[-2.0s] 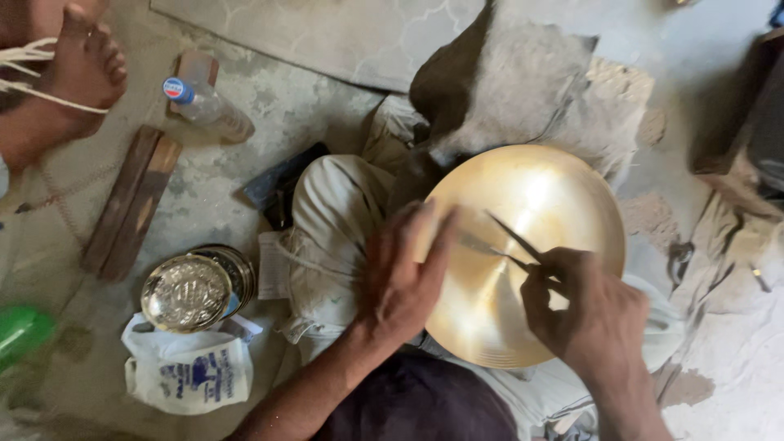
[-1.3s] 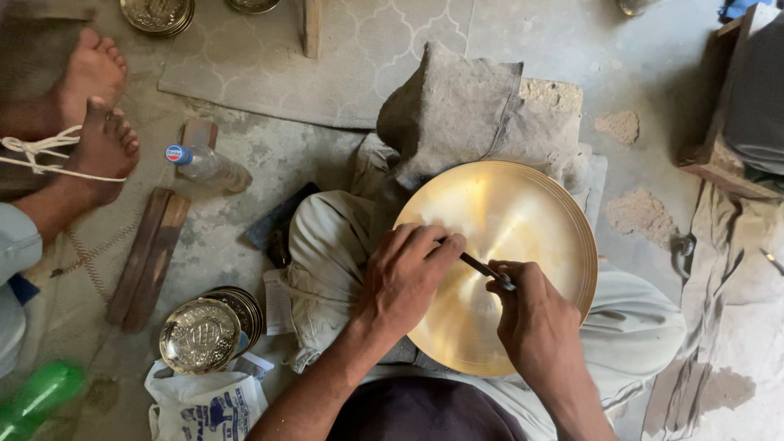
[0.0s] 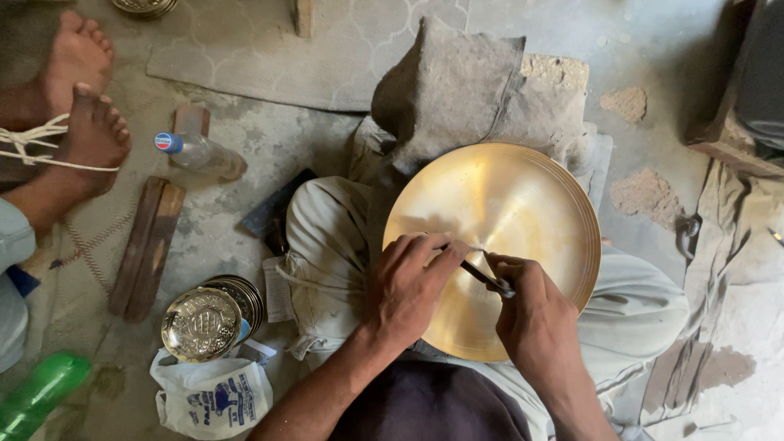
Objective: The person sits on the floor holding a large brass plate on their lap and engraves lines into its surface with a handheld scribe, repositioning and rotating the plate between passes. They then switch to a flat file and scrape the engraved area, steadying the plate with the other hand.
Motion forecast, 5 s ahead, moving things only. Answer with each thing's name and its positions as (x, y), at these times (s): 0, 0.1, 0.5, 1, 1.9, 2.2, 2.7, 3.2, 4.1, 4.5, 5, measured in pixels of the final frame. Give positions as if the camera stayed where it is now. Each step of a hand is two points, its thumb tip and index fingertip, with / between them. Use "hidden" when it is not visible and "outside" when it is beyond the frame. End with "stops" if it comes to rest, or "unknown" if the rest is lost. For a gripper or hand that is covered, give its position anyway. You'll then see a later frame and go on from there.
dark metal divider compass: (483, 276) (482, 283) (485, 304) (486, 313) (484, 310) (477, 299) (482, 277) (485, 187) (455, 196) (455, 207) (382, 194)
left hand: (442, 264)/(460, 246) (443, 269)/(460, 251) (444, 284)/(464, 269) (444, 293)/(466, 279) (449, 295)/(467, 277) (469, 320)/(474, 285) (462, 281)/(469, 249) (467, 198)/(468, 166) (451, 196)/(445, 167) (469, 221)/(458, 185) (381, 217)/(371, 185)
right hand: (511, 287)/(507, 267) (513, 301)/(507, 277) (506, 309)/(509, 291) (506, 311)/(508, 297) (506, 309)/(507, 294) (486, 303)/(505, 299) (499, 302)/(509, 309) (642, 350)/(685, 357) (509, 298)/(532, 260) (484, 277)/(493, 242) (501, 291)/(539, 242)

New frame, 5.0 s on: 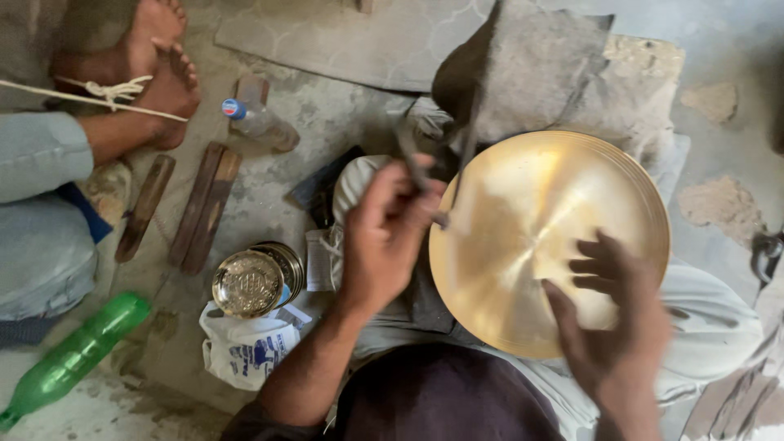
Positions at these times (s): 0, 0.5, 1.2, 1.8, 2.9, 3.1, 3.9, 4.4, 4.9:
dark metal divider compass: (437, 175) (294, 231) (303, 226) stops
slender metal divider compass: hidden hidden (262, 194) (426, 328) (582, 259) (607, 248) (580, 253) (577, 257) (524, 241)
left hand: (436, 198)/(428, 164) (293, 212)/(285, 202) (270, 186)/(269, 182) (398, 272)/(370, 197) (546, 295)/(530, 262) (527, 255)/(499, 196) (538, 255)/(509, 194) (508, 236)/(496, 195) (483, 227)/(497, 214)
right hand: (551, 287)/(601, 240) (669, 307)/(718, 302) (649, 317)/(683, 303) (473, 374)/(520, 329) (662, 322)/(605, 305) (710, 265)/(655, 272) (683, 288)/(627, 285) (648, 288)/(606, 283) (536, 263)/(550, 240)

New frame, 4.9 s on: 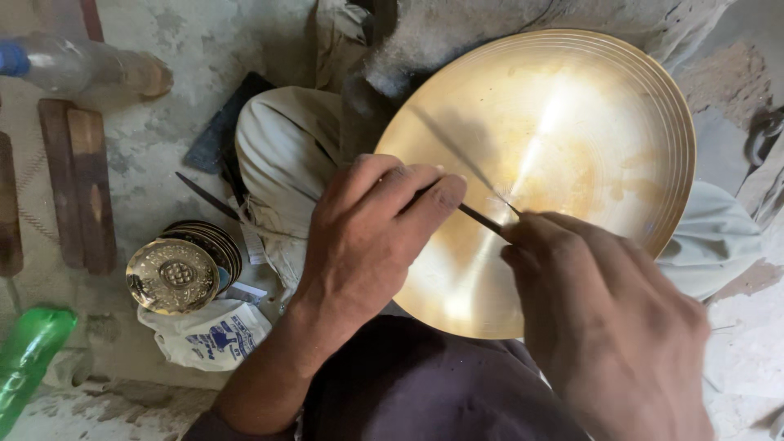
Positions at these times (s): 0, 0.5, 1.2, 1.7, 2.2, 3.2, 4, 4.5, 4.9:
large brass plate: (530, 184) (530, 184) (530, 184) (530, 184) (530, 184) (518, 207) (512, 219) (521, 202) (511, 212)
slender metal divider compass: (496, 222) (490, 244) (473, 235) (475, 238) (476, 237) (503, 255) (488, 231) (488, 236) (481, 213)
left hand: (437, 200)/(454, 180) (423, 239)/(445, 227) (428, 223)/(442, 219) (434, 223)/(450, 223) (432, 224)/(450, 223) (399, 128)/(394, 78) (393, 129)/(375, 83) (390, 235)/(377, 194) (383, 219)/(357, 174)
right hand: (514, 256)/(534, 223) (496, 282)/(486, 244) (488, 259)/(480, 232) (479, 254)/(486, 247) (484, 260)/(482, 240) (506, 282)/(478, 236) (498, 258)/(492, 223) (485, 274)/(472, 230) (489, 240)/(488, 209)

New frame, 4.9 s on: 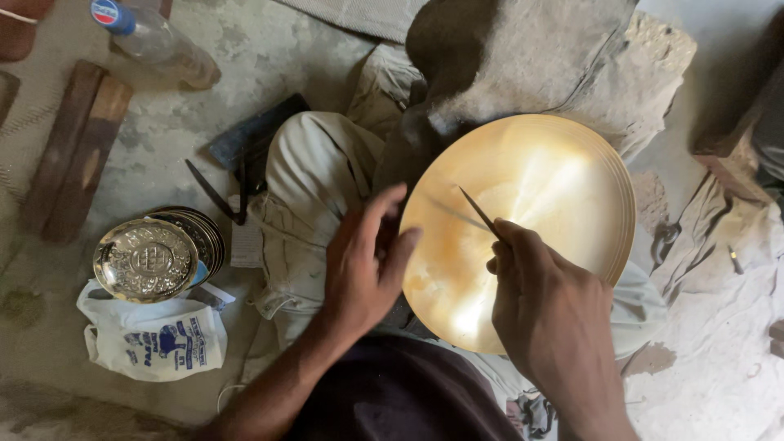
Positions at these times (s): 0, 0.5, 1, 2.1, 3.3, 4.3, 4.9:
large brass plate: (517, 234) (517, 231) (519, 224) (519, 221) (525, 229) (535, 235) (524, 233)
slender metal divider compass: (496, 230) (496, 255) (495, 273) (499, 268) (514, 304) (538, 295) (514, 235)
left hand: (414, 224)/(400, 185) (457, 157)/(450, 119) (422, 205)/(417, 167) (416, 260)/(398, 214) (449, 165)/(454, 132) (423, 179)/(419, 144) (412, 206)/(408, 173)
right hand: (500, 251)/(501, 229) (495, 286)/(487, 250) (494, 305)/(481, 267) (503, 306)/(491, 268) (535, 360)/(497, 317) (561, 331)/(513, 305) (535, 276)/(533, 242)

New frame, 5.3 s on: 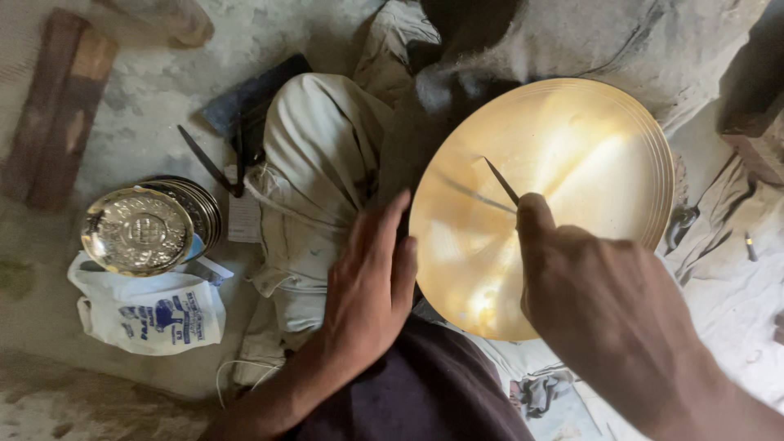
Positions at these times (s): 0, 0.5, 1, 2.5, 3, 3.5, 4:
slender metal divider compass: (517, 202) (517, 253) (542, 239) (522, 270) (523, 273) (547, 232) (551, 235)
left hand: (416, 240)/(400, 193) (446, 156)/(464, 100) (419, 211)/(407, 163) (422, 234)/(449, 213) (425, 234)/(447, 209) (490, 239)/(514, 199) (497, 246)/(516, 221)
right hand: (542, 240)/(549, 207) (540, 308)/(515, 247) (582, 281)/(563, 245) (556, 317)/(505, 264) (556, 315)/(507, 268) (561, 262)/(561, 243) (636, 265)/(565, 225)

